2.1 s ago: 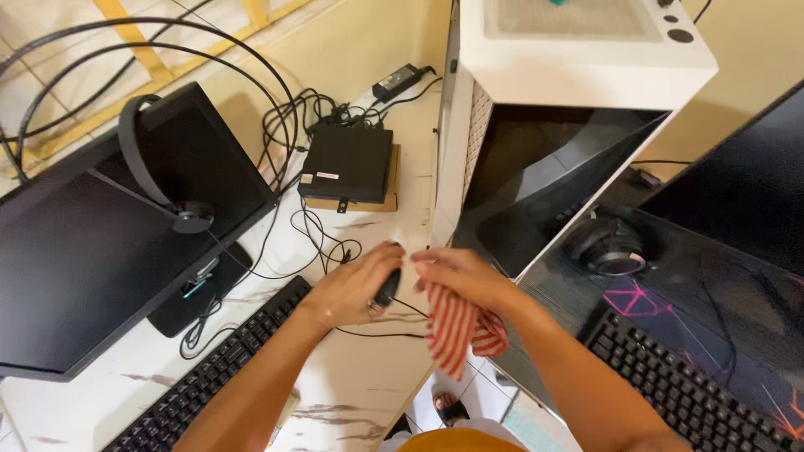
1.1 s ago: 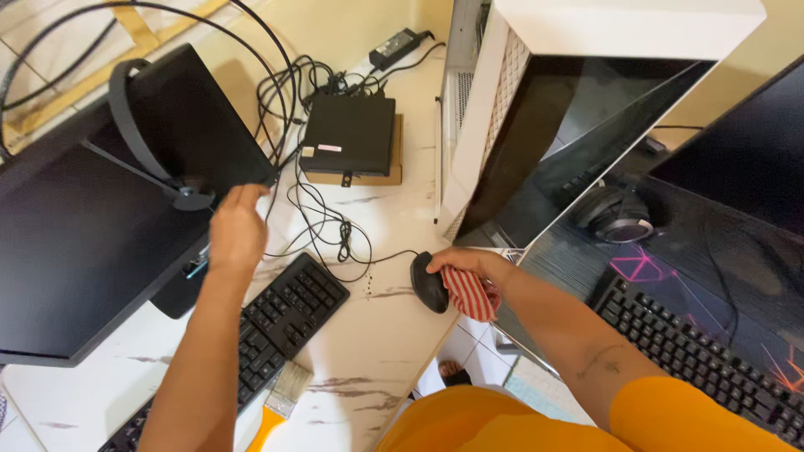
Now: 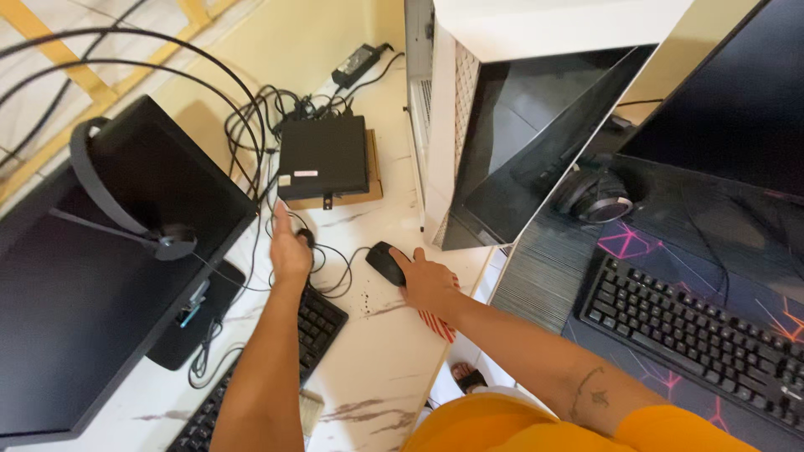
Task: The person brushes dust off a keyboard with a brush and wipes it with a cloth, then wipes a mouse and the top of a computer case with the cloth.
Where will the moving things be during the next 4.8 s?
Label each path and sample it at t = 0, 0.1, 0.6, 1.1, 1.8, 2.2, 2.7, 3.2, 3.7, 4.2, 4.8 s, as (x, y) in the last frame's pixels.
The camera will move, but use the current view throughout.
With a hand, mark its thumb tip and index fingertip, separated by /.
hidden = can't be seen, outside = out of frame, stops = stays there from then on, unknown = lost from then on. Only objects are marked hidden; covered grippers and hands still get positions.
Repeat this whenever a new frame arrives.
black wired mouse: (388, 264) (390, 262) (380, 285) (387, 299) (383, 315) (383, 315) (383, 315) (383, 315) (374, 298) (366, 331) (328, 394)
red and white striped cloth: (438, 319) (436, 317) (428, 340) (409, 271) (387, 208) (351, 83) (378, 104) (394, 150) (404, 208) (443, 263) (419, 279)
round black cable control puck: (305, 236) (311, 240) (319, 235) (352, 235) stops
left hand: (297, 236)/(276, 202) (302, 239)/(288, 210) (323, 234)/(305, 230) (380, 255)/(368, 236) (401, 282)/(368, 262) (393, 251)/(373, 251) (396, 253)/(379, 243) (390, 276)/(379, 256) (376, 307)/(372, 286) (389, 326)/(389, 308) (382, 346)/(381, 328)
right hand: (403, 292)/(394, 249) (397, 292)/(390, 250) (388, 311)/(376, 275) (410, 261)/(411, 246) (392, 203)/(401, 199) (362, 81)/(358, 71) (375, 102)/(376, 99) (387, 161)/(383, 155) (396, 228)/(395, 215) (457, 288)/(447, 266) (424, 272)/(425, 287)

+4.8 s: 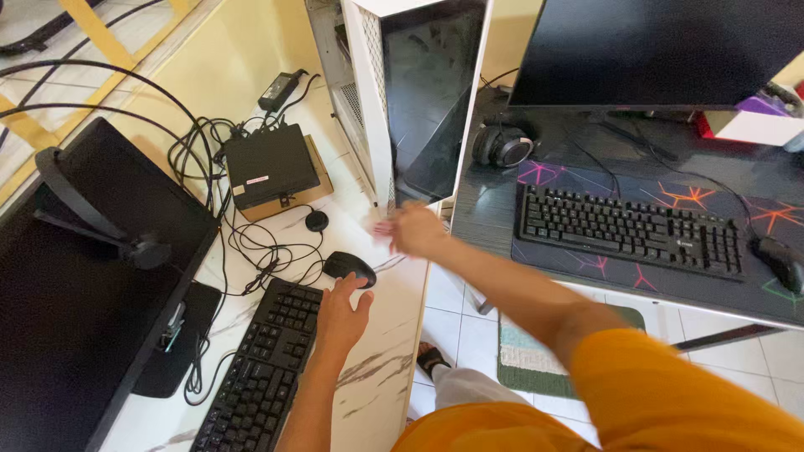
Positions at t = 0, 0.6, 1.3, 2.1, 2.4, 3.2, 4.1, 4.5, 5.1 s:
red and white striped cloth: (384, 230) (445, 325) outside outside outside (313, 3) outside outside outside
left hand: (370, 295)/(365, 283) (381, 243)/(375, 226) (352, 9)/outside outside outside outside outside outside outside
right hand: (386, 221)/(392, 236) (445, 309)/(438, 317) outside outside (403, 18)/(395, 5) (303, 18)/outside outside outside outside

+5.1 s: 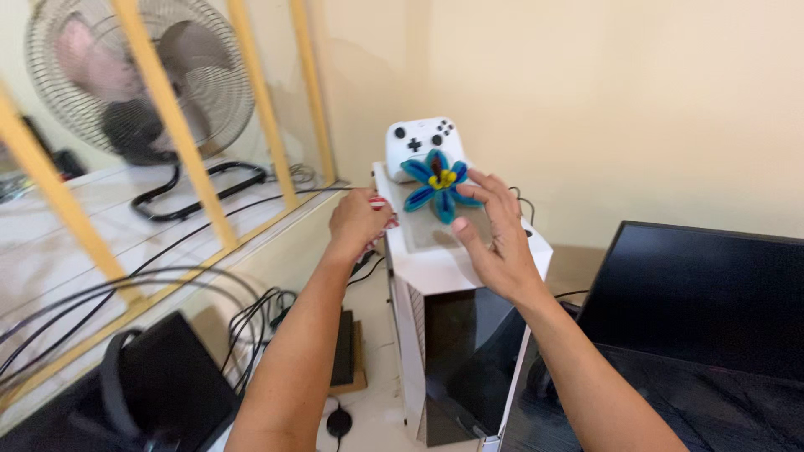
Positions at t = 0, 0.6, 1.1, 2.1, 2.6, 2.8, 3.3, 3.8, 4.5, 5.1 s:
red and white striped cloth: (378, 216) (397, 296) (535, 328) (478, 288) (605, 250) (544, 251) (565, 262) (521, 188) (455, 157) (518, 194)
left hand: (389, 209)/(384, 207) (413, 270)/(407, 270) (534, 310)/(519, 303) (465, 224)/(437, 196) (512, 205)/(479, 181) (504, 204)/(469, 182) (481, 206)/(459, 192) (472, 138)/(472, 104) (420, 143)/(418, 119) (425, 153)/(425, 133)
right hand: (455, 225)/(462, 191) (465, 222)/(468, 199) (594, 296)/(586, 275) (477, 293)/(471, 269) (596, 237)/(592, 222) (533, 231)/(527, 225) (544, 258)/(539, 260) (510, 188)/(496, 191) (440, 151)/(439, 145) (501, 190)/(492, 182)

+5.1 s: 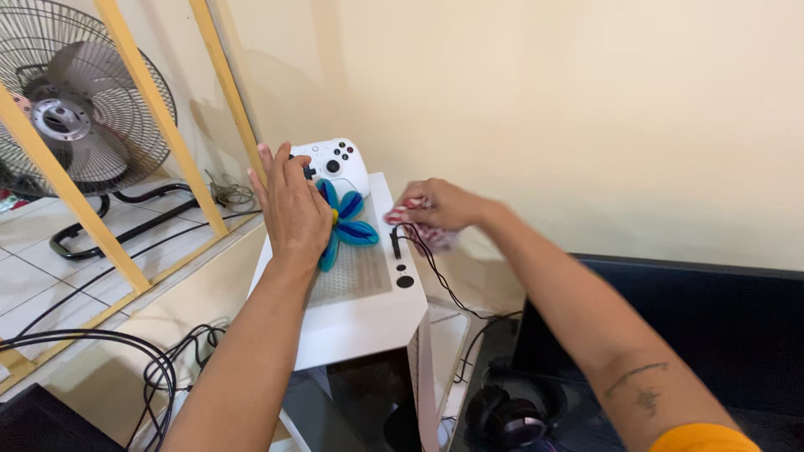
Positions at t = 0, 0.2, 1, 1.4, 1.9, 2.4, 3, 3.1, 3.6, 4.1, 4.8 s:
red and white striped cloth: (423, 223) (456, 211) (392, 195) (393, 217) (425, 226) (395, 300) (429, 344) (430, 324) (445, 321) (459, 436) outside
left hand: (309, 186)/(307, 164) (312, 190)/(310, 169) (370, 220)/(368, 214) (345, 211)/(343, 189) (342, 210)/(341, 202) (333, 201)/(337, 192) (353, 271)/(346, 245) (392, 289)/(391, 252) (404, 277)/(394, 234) (407, 265)/(395, 224) (383, 253)/(379, 226)
right hand: (404, 221)/(396, 211) (443, 198)/(437, 186) (400, 196)/(384, 202) (377, 240)/(380, 237) (404, 234)/(408, 223) (398, 315)/(389, 297) (403, 354)/(407, 338) (433, 341)/(441, 322) (444, 336)/(451, 312) (466, 408)/(457, 407) outside

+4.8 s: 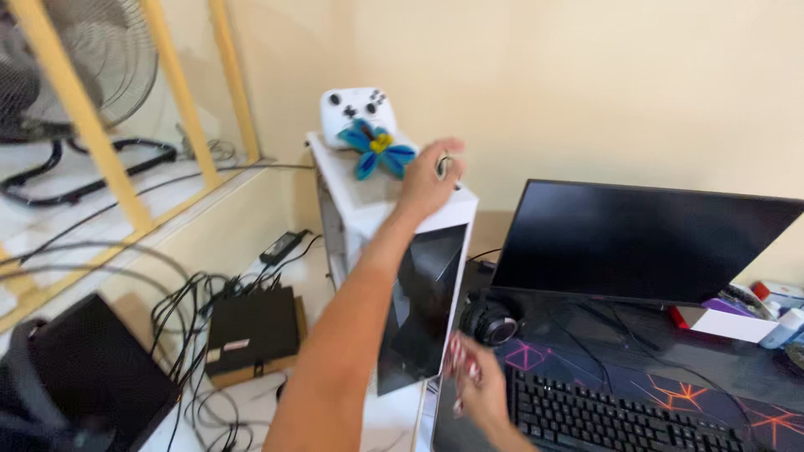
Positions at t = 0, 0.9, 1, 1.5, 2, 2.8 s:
red and white striped cloth: (461, 364) (382, 375) (363, 337) (379, 388) (496, 289) (495, 390)
left hand: (458, 163)/(453, 145) (285, 332)/(285, 318) (291, 340)/(292, 325) (331, 331)/(332, 322) (370, 305)/(361, 286) (459, 409)/(460, 392)
right hand: (455, 362)/(455, 339) (369, 400)/(358, 388) (354, 350)/(346, 343) (359, 399)/(358, 390) (494, 276)/(496, 250) (503, 370)/(510, 349)

